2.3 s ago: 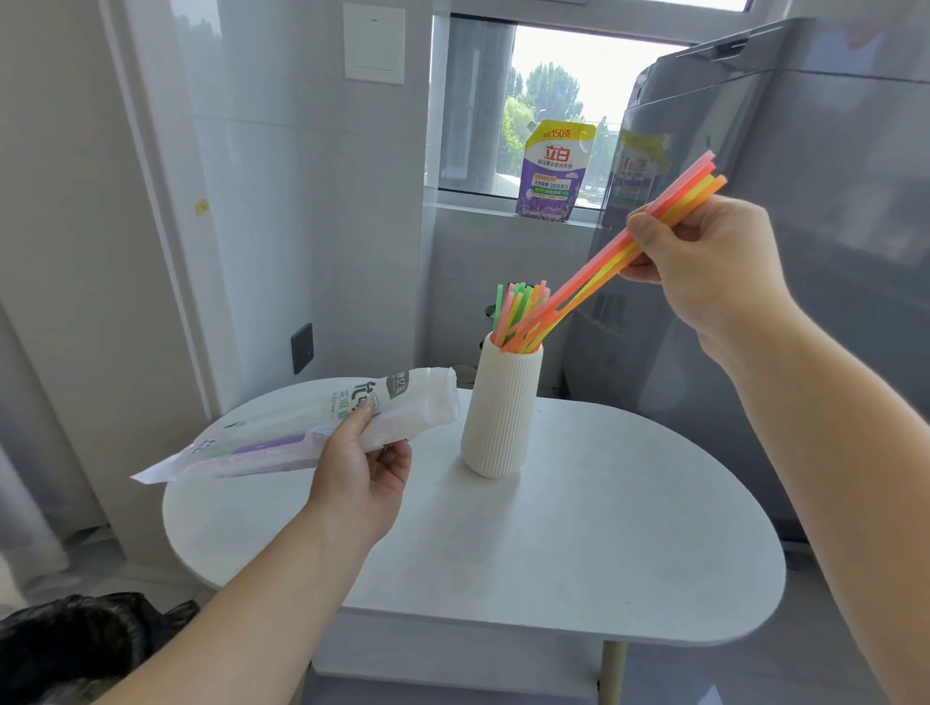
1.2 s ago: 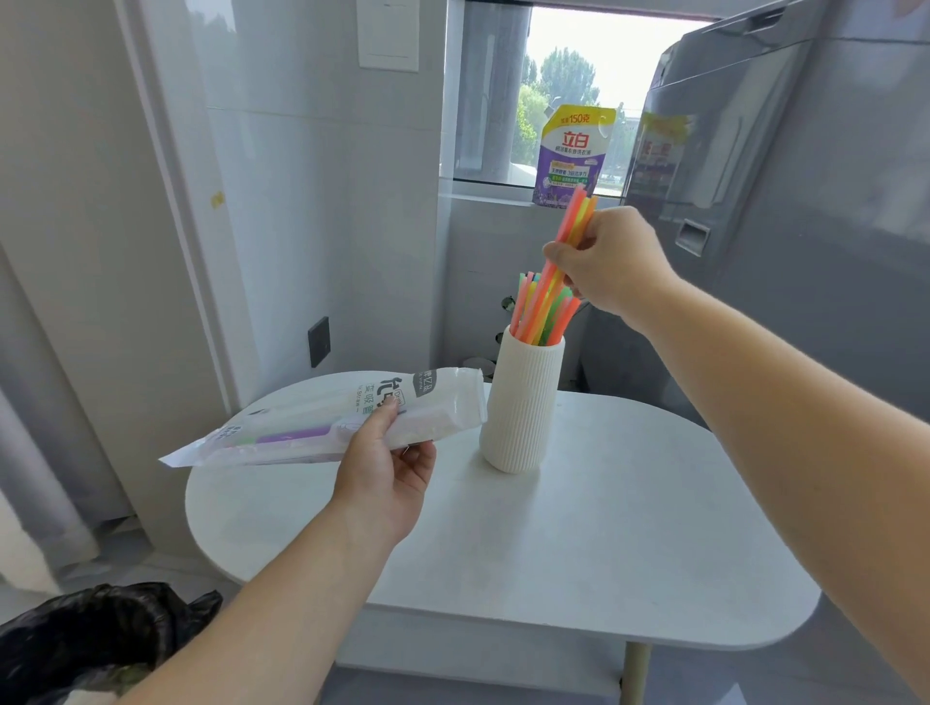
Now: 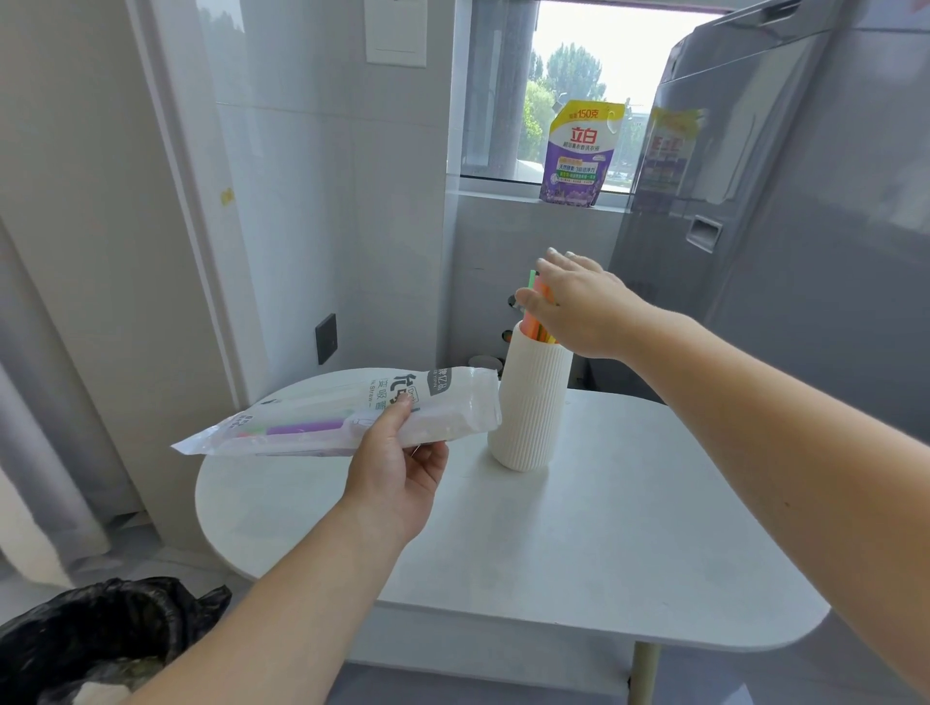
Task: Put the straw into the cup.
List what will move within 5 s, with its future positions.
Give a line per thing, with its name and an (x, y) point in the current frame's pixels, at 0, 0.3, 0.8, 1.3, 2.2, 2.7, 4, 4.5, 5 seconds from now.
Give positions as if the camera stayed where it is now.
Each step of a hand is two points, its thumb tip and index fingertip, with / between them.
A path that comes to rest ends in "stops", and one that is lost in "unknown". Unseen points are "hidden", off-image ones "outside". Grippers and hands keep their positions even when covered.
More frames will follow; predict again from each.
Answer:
translucent white plastic straw wrapper: (349, 413) (345, 402) (399, 345) (374, 345) (346, 339) (339, 357) (364, 399) (336, 418) (350, 410)
bunch of pink, green and purple straws: hidden (319, 405) (405, 389) (386, 390) (381, 392) (402, 414) (502, 408) (631, 325) (705, 252)
left hand: (421, 392)/(417, 394) (428, 385)/(422, 378) (496, 426)/(496, 397) (480, 421)/(474, 385) (456, 400)/(449, 365) (444, 390)/(437, 359) (446, 394)/(442, 382) (404, 384)/(403, 384) (422, 379)/(422, 380)
right hand: (521, 291)/(541, 255) (547, 271)/(544, 263) (551, 450)/(510, 441) (536, 449)/(504, 464) (513, 449)/(498, 467) (523, 441)/(510, 448) (534, 393)/(518, 392) (656, 297)/(643, 316) (729, 213)/(723, 231)

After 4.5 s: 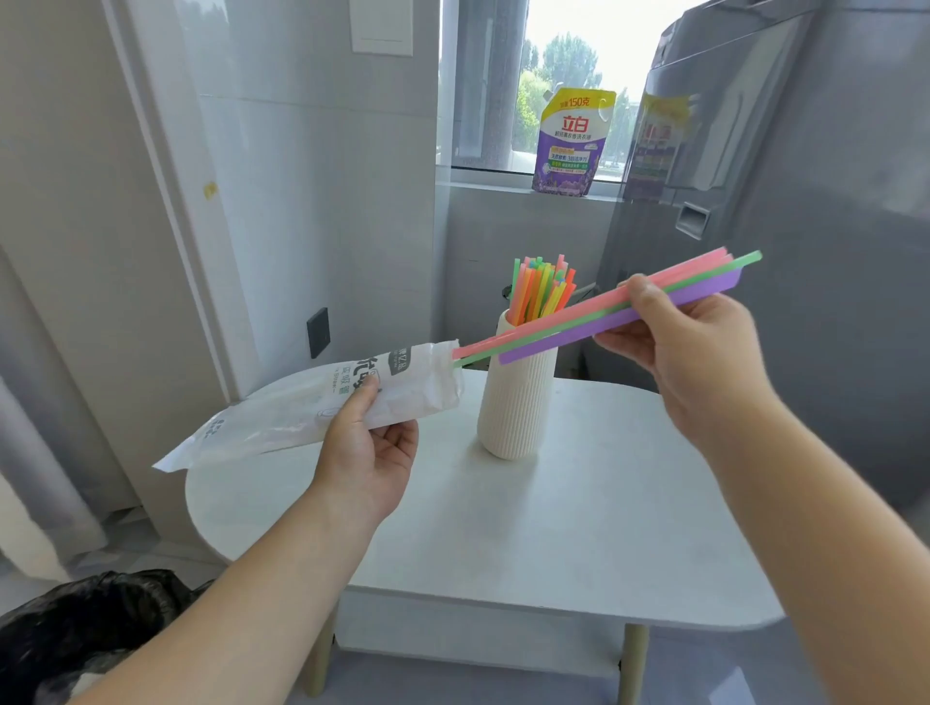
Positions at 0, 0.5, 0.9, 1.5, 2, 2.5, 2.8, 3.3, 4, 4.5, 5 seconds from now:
translucent white plastic straw wrapper: (320, 407) (334, 399) (332, 386) (338, 382) (339, 380) (347, 372) (349, 372) (351, 350) (332, 314) (293, 397) (331, 394)
bunch of pink, green and purple straws: (610, 310) (680, 234) (636, 222) (592, 219) (555, 267) (541, 299) (536, 314) hidden hidden hidden hidden
single wide purple straw: hidden hidden (312, 407) (323, 404) (325, 402) (334, 397) (335, 397) (344, 381) (444, 431) (571, 336) (614, 260)
left hand: (388, 373)/(388, 373) (406, 368)/(406, 369) (420, 369)/(413, 362) (430, 378)/(416, 362) (432, 379)/(417, 361) (442, 381)/(423, 357) (443, 383)/(429, 358) (454, 390)/(444, 353) (427, 368)/(420, 344) (358, 366)/(361, 367) (398, 374)/(396, 374)
right hand: (634, 281)/(621, 300) (703, 194)/(697, 213) (649, 172)/(646, 187) (591, 167)/(593, 185) (540, 239)/(559, 258) (537, 245)/(563, 187) (543, 265)/(548, 267) (569, 376)/(539, 393) (507, 430)/(480, 447) (623, 304)/(614, 319) (639, 223)/(636, 230)

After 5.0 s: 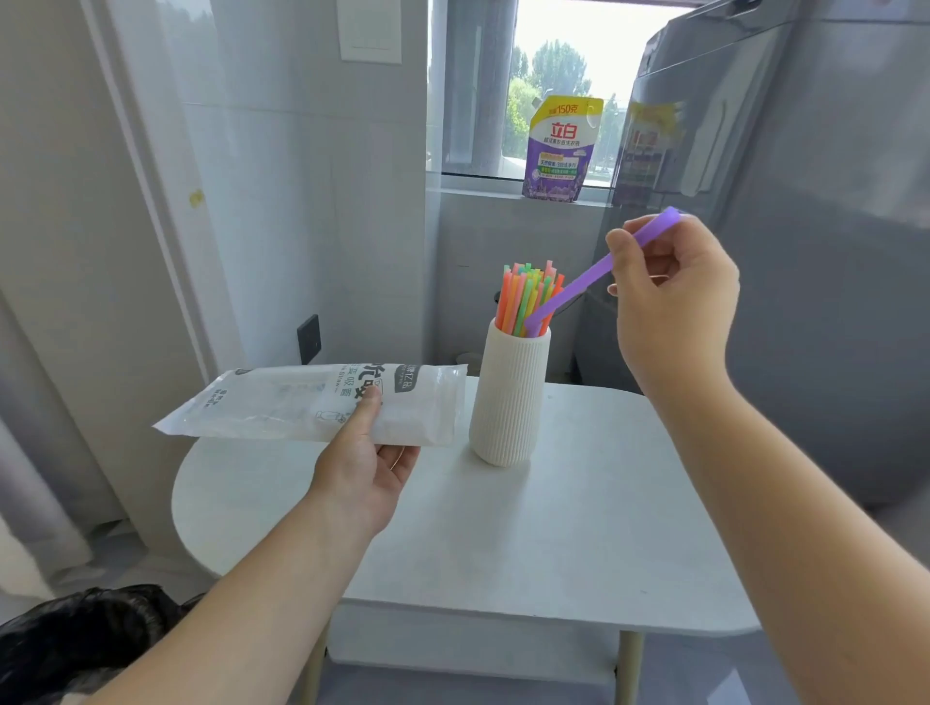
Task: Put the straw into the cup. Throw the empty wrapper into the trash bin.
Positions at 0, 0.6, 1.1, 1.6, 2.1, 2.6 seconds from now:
translucent white plastic straw wrapper: (320, 404) (332, 404) (329, 400) (305, 435) outside outside
single wide purple straw: (602, 267) (533, 306) (525, 318) (526, 318) (526, 318) hidden
left hand: (388, 383)/(385, 382) (394, 383)/(394, 383) (391, 382)/(391, 381) (344, 428)/(365, 422) (88, 690)/(151, 675) outside
right hand: (625, 231)/(622, 237) (534, 260)/(547, 240) (529, 331)/(533, 306) (451, 424)/(438, 441) (208, 596)/(195, 638) (161, 634)/(168, 640)

